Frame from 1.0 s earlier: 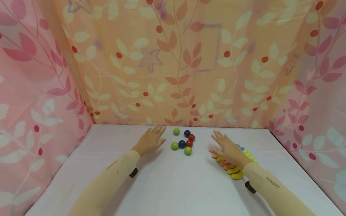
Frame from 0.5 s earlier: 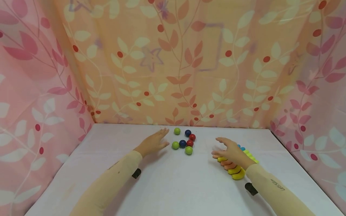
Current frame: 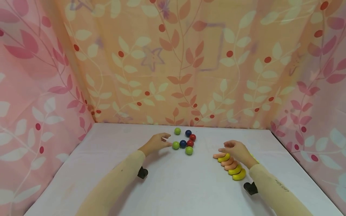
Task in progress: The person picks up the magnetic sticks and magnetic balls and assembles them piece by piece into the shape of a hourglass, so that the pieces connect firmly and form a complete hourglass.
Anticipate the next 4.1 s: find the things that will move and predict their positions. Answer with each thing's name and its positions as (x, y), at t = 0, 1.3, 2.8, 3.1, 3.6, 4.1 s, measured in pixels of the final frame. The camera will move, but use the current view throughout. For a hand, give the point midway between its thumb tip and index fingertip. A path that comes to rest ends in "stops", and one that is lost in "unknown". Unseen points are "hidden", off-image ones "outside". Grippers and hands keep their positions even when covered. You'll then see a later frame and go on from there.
green magnetic ball: (176, 145) (176, 145) (175, 146) (174, 146) (170, 147) (169, 148)
peach curved magnetic stick: (219, 155) (219, 155) (216, 152) (216, 150) (205, 152) (197, 154)
right hand: (222, 148) (223, 152) (220, 154) (220, 153) (209, 154) (201, 154)

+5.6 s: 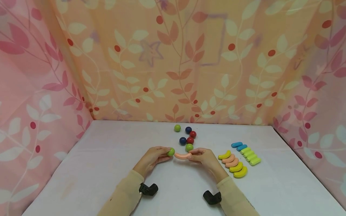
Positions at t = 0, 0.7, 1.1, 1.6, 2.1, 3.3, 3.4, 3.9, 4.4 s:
right hand: (188, 155) (188, 155) (188, 155) (186, 156) (186, 156) (192, 147) (191, 147) (189, 147) (188, 150)

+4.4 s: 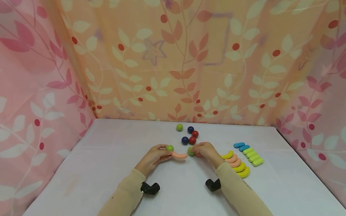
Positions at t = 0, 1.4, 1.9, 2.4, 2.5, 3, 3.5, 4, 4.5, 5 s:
green magnetic ball: (191, 151) (189, 157) (189, 157) (188, 159) (188, 160) stops
left hand: (170, 150) (169, 150) (169, 150) (169, 154) (170, 155) (173, 156) (173, 158) (168, 148) stops
right hand: (191, 150) (189, 156) (189, 156) (189, 158) (189, 159) (189, 159) (189, 159) (213, 149) (228, 147) (234, 148)

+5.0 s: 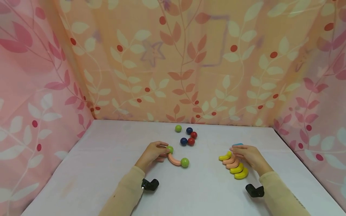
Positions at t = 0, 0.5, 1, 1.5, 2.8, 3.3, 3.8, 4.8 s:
yellow curved magnetic stick: (225, 157) (225, 157) (225, 157) (225, 157) (209, 155) (201, 158) (199, 159) (196, 161)
right hand: (232, 149) (232, 151) (229, 152) (228, 153) (213, 148) (205, 152) (201, 153) (200, 156)

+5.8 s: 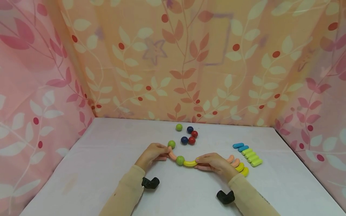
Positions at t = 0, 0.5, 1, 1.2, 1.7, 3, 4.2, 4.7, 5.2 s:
red magnetic ball: (192, 140) (192, 140) (192, 140) (192, 140) (191, 141) (192, 144) (199, 157) stops
right hand: (195, 160) (193, 162) (200, 147) (198, 144) (193, 140) (193, 143) (201, 154) stops

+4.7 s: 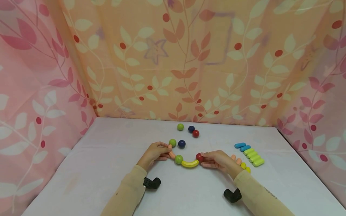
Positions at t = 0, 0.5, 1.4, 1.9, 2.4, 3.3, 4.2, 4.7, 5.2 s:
peach curved magnetic stick: hidden hidden (229, 161) (229, 161) (229, 161) (227, 161) (223, 158) (213, 154) (208, 156)
right hand: (201, 155) (201, 156) (216, 151) (232, 150) (236, 151) (230, 153) (224, 152) (216, 147) (210, 150)

